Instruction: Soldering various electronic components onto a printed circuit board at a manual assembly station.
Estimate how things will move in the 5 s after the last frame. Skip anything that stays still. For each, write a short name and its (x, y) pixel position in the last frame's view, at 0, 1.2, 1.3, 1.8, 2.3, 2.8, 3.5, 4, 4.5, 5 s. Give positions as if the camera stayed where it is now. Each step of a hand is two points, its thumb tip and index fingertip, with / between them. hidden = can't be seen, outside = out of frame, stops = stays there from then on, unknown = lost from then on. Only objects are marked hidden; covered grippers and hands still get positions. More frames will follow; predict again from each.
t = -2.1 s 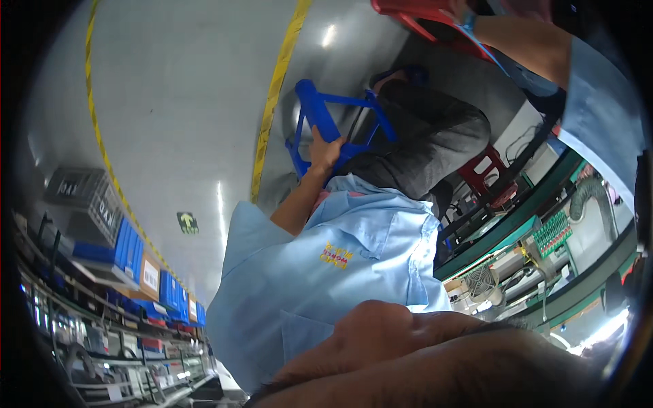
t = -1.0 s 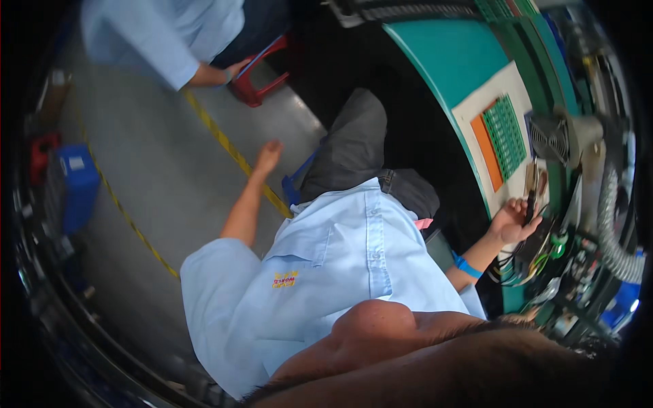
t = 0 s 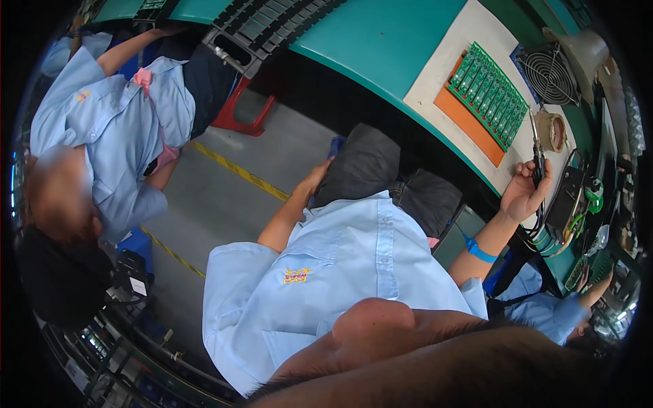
black soldering iron: (538, 158) (534, 170) (533, 168) (522, 184) (534, 171) (535, 158) (532, 160) (542, 158) (531, 163) (530, 159)
left hand: (334, 159)/(337, 163) (273, 113)/(269, 117) (292, 131)/(287, 135) (318, 182)/(313, 184) (322, 175)/(320, 175) (309, 148)/(310, 147) (389, 179)/(404, 152) (502, 71)/(511, 61) (485, 87)/(499, 65) (501, 78)/(500, 55)
right hand: (549, 183)/(545, 159) (531, 201)/(526, 178) (529, 196)/(523, 176) (529, 207)/(520, 195) (546, 209)/(540, 190) (548, 175)/(543, 152) (521, 172)/(526, 157) (514, 175)/(529, 159) (501, 178)/(518, 164) (517, 173)/(526, 160)

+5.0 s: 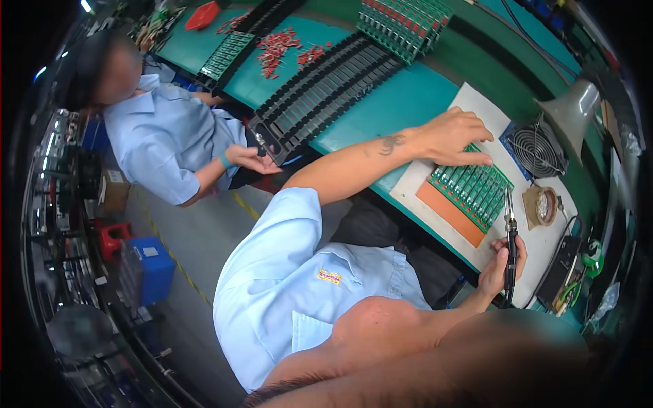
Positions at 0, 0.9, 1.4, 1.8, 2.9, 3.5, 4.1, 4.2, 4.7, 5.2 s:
black soldering iron: (511, 235) (516, 238) (511, 256) (537, 265) (542, 225) stops
left hand: (485, 162)/(488, 139) (497, 148)/(500, 128) (425, 184)/(414, 184) (415, 186)/(405, 186) unknown
right hand: (503, 249)/(514, 236) (518, 248)/(524, 234) (522, 252)/(528, 249) (527, 288)/(534, 276) (543, 238)/(539, 217) (512, 224)/(513, 214) stops

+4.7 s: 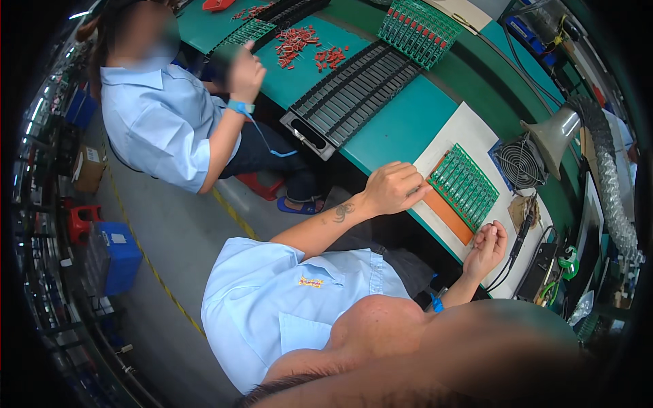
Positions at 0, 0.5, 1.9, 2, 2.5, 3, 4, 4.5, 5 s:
red plastic stool: (259, 184) (259, 184) (259, 184) (259, 184) (259, 184) (241, 138) (207, 169) (226, 178) (226, 177)
left hand: (427, 185)/(415, 189) (426, 185)/(416, 188) (208, 266)/(200, 269) (214, 258)/(206, 263) (234, 234)/(222, 232) (269, 157)/(244, 133) (224, 173)/(205, 147) (242, 182)/(227, 163) (301, 258)/(300, 262)
right hand: (494, 229)/(494, 221) (495, 228)/(495, 221) (491, 225)/(490, 216) (490, 225)/(490, 217) (491, 223)/(491, 216) (503, 235)/(505, 227) (503, 228)/(505, 221) (515, 228)/(514, 225) (359, 209)/(357, 199)

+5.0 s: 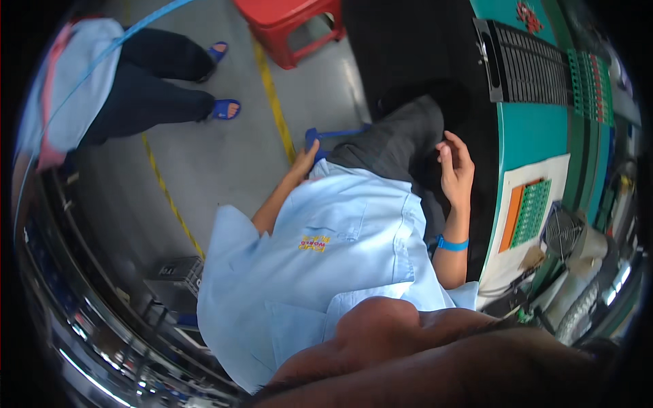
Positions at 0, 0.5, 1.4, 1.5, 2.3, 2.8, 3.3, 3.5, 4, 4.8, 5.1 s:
blue plastic stool: (320, 148) (330, 159) (344, 177) (348, 179) (361, 195) (358, 203) (362, 202) (363, 202) (366, 197) (374, 165) (373, 179)
left hand: (318, 140)/(309, 141) (306, 174)/(312, 174) (352, 200)/(340, 190) (359, 208)/(346, 198) (325, 252)/(337, 244) (323, 256)/(334, 249) (329, 256)/(334, 247) (326, 258)/(333, 248) (329, 249)/(332, 238) (336, 209)/(350, 203) (340, 234)/(351, 226)
right hand: (443, 149)/(444, 136) (386, 145)/(390, 134) (379, 161)/(388, 133) (377, 162)/(386, 130) (357, 196)/(364, 161) (348, 204)/(357, 171) (356, 204)/(366, 173) (360, 203)/(372, 173) (362, 200)/(375, 167) (378, 162)/(383, 126) (373, 178)/(379, 141)

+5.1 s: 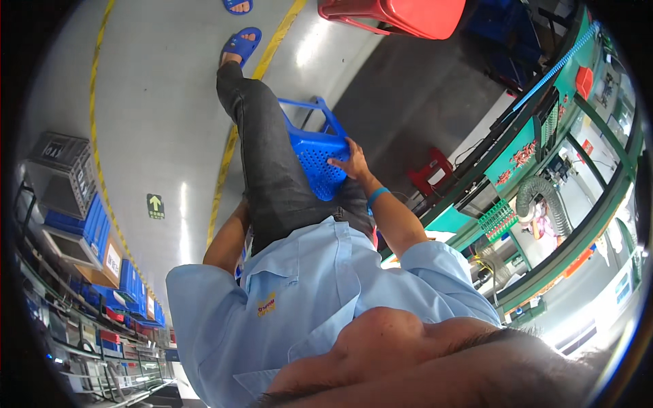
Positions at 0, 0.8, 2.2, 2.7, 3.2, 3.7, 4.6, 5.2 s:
blue plastic stool: (316, 155) (296, 129) (317, 127) stops
left hand: (258, 182)/(268, 178) (225, 148)/(225, 149) unknown
right hand: (327, 163)/(347, 137) (313, 142)/(319, 134) (337, 116)/(338, 112) (329, 105)/(342, 86) (329, 101)/(344, 82) (326, 106)/(340, 91) (321, 97)/(333, 84) (327, 105)/(332, 93)

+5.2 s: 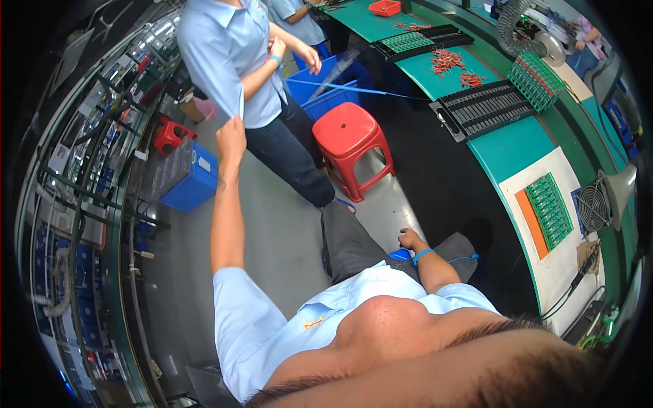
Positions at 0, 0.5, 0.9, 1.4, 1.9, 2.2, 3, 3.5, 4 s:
left hand: (238, 119)/(237, 128) (222, 94)/(221, 105) (250, 123)/(247, 127) (325, 256)/(321, 268) (342, 241)/(336, 249) (353, 240)/(353, 240) (405, 225)/(403, 230) (433, 241)/(443, 213) (462, 228)/(468, 214)
right hand: (401, 240)/(400, 232) (405, 236)/(404, 230) (406, 239)/(405, 233) (404, 238)/(402, 232) (415, 229)/(414, 223) (415, 228)/(414, 225) (412, 260)/(415, 263) (400, 270)/(400, 273) (438, 262)/(435, 268)

